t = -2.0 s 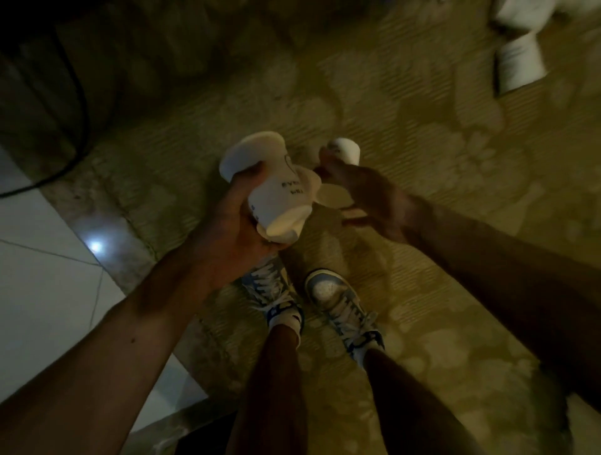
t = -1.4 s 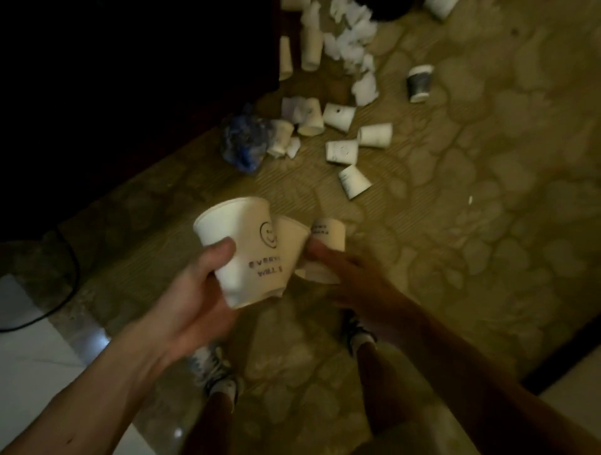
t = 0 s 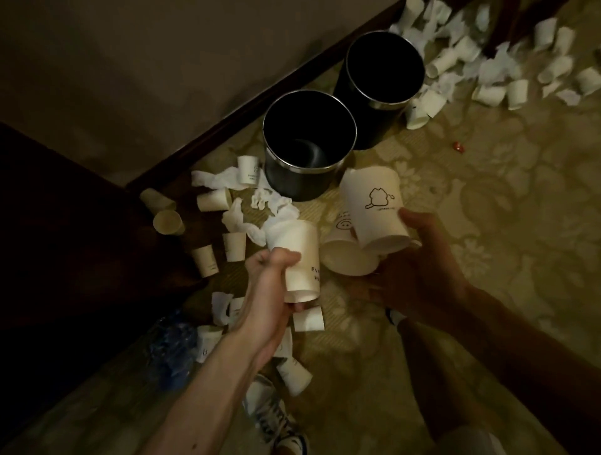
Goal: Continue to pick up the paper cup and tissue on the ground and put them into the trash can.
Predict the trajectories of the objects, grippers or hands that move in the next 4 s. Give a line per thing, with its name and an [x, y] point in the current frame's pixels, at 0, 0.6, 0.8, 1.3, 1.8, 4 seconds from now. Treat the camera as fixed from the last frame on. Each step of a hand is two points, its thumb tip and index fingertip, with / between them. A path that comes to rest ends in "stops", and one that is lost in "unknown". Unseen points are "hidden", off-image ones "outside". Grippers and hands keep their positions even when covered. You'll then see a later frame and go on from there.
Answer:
white smiley paper cup: [296, 261] [327, 127] [327, 141] [341, 108] hidden hidden
white paper cup with cartoon outline: [376, 208] [388, 89] [386, 92] [373, 98] [363, 87] hidden
white smiley paper cup: [346, 246] [376, 123] [376, 123] [365, 125] [339, 115] hidden
left hand: [301, 253]/[289, 248] [325, 121]/[306, 127] [329, 144]/[308, 142] [370, 116]/[354, 116] [344, 108]/[326, 111] [343, 287]/[333, 278]
right hand: [399, 214]/[348, 234] [400, 88]/[377, 112] [398, 90]/[376, 114] [385, 94]/[366, 121] [377, 79]/[348, 115] [337, 268]/[337, 256]

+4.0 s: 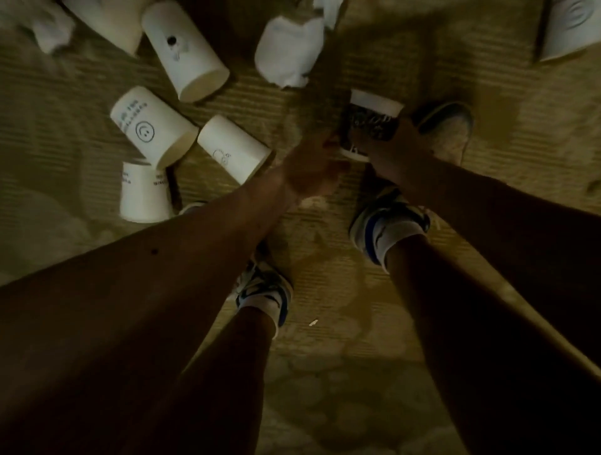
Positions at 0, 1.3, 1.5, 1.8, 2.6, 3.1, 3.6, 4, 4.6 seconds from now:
black patterned paper cup: [370, 126] [191, 101] [173, 23] outside hidden hidden outside outside outside
white paper cup with small drawing: [233, 148] [227, 134] [213, 77] [196, 33] hidden outside outside outside hidden
white paper cup with bear face: [184, 52] [184, 52] [184, 52] [184, 52] hidden hidden hidden hidden outside
left hand: [329, 166]/[329, 140] [196, 119]/[230, 130] [171, 57]/[213, 97] [148, 26]/[95, 16] unknown
right hand: [353, 132]/[372, 116] [198, 87]/[187, 107] outside/[163, 35] outside unknown

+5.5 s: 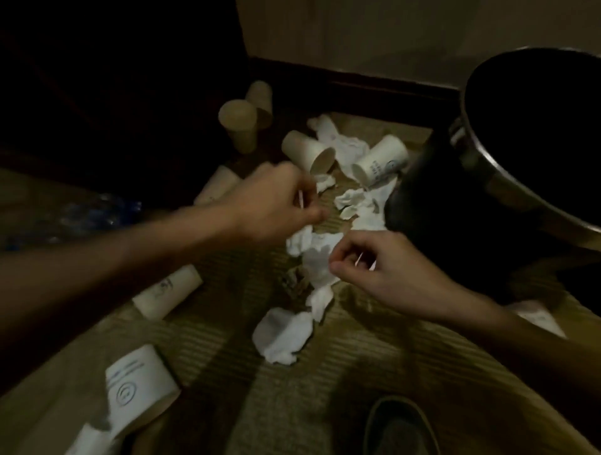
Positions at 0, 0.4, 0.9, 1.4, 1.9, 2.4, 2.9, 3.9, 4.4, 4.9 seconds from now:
rounded white tissue: [282, 335] [290, 335] [276, 304] [264, 321] [262, 329] [308, 300] [309, 290] [263, 281] [284, 287] [293, 274]
crumpled white tissue: [320, 277] [316, 287] [299, 307] [278, 327] hidden hidden hidden hidden hidden hidden
small brownish crumpled wrapper: [294, 280] [294, 280] [294, 280] [294, 280] [284, 292] [323, 288] hidden hidden hidden hidden
crumpled white tissue: [358, 258] [358, 258] [358, 258] [358, 258] [358, 258] [350, 252] [346, 257] hidden hidden hidden
twisted white tissue: [299, 217] [299, 217] [299, 217] [299, 217] [299, 217] [299, 217] [299, 217] [294, 222] [284, 244] hidden
left hand: [333, 210]/[315, 218] [299, 346]/[297, 310] [280, 297]/[290, 293] [259, 297]/[257, 294] [251, 280]/[261, 292] [319, 258]/[324, 280] [320, 248]/[320, 266] [269, 248]/[268, 264] [291, 240]/[301, 256] [287, 244]/[295, 253]
right hand: [324, 264]/[328, 266] [309, 306]/[311, 287] [290, 326]/[290, 318] [298, 294]/[294, 290] [278, 293]/[292, 290] [328, 272]/[330, 270] [347, 265]/[354, 255] [281, 246]/[284, 235] [285, 237]/[278, 264] [330, 211]/[338, 209]

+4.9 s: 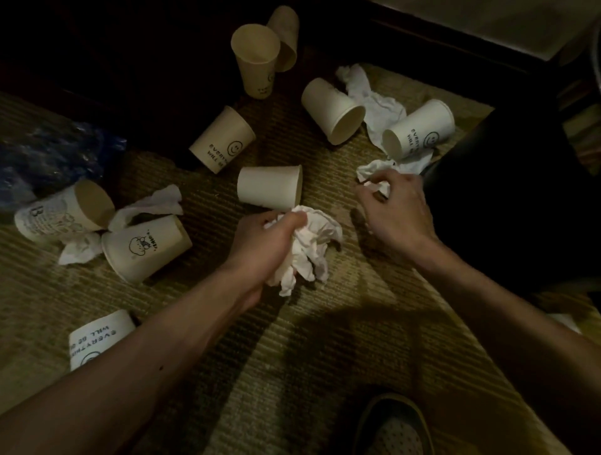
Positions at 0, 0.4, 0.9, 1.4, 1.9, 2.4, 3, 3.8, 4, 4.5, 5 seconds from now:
white smiley paper cup: [565, 323] [565, 323] [565, 323] [565, 323] [565, 323] [587, 358] hidden outside outside outside outside
rounded white tissue: [304, 249] [306, 247] [302, 246] [312, 244] [334, 255] [424, 311] outside outside hidden hidden hidden
crumpled white tissue: [379, 175] [381, 167] [387, 168] [400, 185] [362, 237] [446, 317] hidden hidden hidden hidden hidden
long white tissue: [375, 105] [375, 105] [375, 105] [375, 105] [375, 105] [375, 105] [375, 105] [375, 105] [375, 105] [375, 105] [389, 119]
left hand: [303, 213]/[310, 224] [306, 214]/[312, 225] [301, 213]/[307, 223] [316, 212]/[318, 215] [361, 194]/[370, 208] [463, 283]/[453, 295] unknown
right hand: [357, 181]/[365, 180] [376, 184]/[381, 174] [406, 174]/[401, 174] [390, 186]/[392, 187] [356, 228]/[358, 217] [525, 309]/[533, 299] outside unknown

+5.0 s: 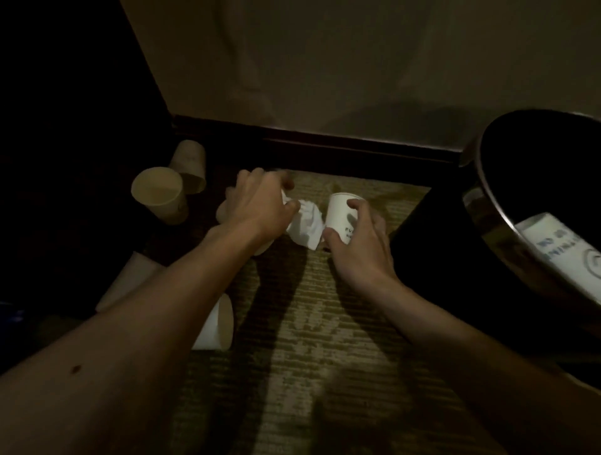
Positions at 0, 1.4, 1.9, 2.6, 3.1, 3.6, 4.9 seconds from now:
white smiley paper cup: [343, 218] [270, 231] [180, 291] outside [121, 378] [365, 177] hidden
white paper cup with small print: [214, 325] [214, 325] [214, 325] [188, 322] [160, 373] outside outside
long white tissue: [302, 221] [235, 257] hidden hidden hidden hidden outside
left hand: [299, 199]/[290, 183] [223, 188]/[241, 206] [196, 258]/[215, 263] outside/[79, 421] [119, 356]/[100, 339] [438, 104]/[383, 139] outside
right hand: [327, 225]/[348, 198] [276, 221]/[262, 226] [160, 307]/[197, 257] [185, 345]/[201, 287] [145, 322]/[142, 316] outside outside

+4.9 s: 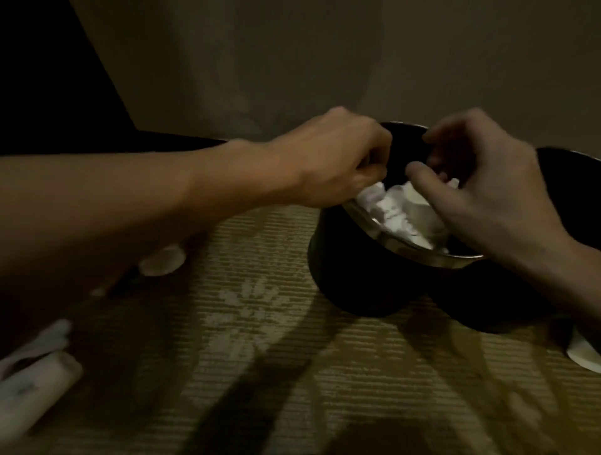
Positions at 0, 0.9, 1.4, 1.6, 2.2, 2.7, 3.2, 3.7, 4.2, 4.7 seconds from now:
white smiley paper cup: hidden outside outside outside outside outside outside [69, 300] [201, 220] [380, 82]
dented white smiley paper cup: hidden outside outside outside outside outside outside outside [81, 307] [293, 168]
white paper cup with dense lettering: outside outside outside outside outside outside outside [168, 177] [398, 180] [383, 170]
left hand: [387, 167]/[382, 170] outside outside outside outside outside outside outside/[50, 264] [158, 208]/[185, 184] [386, 61]/[370, 91]
right hand: [409, 161]/[424, 137] outside outside outside outside outside outside [198, 155]/[176, 136] [405, 180]/[402, 161] [407, 82]/[409, 39]

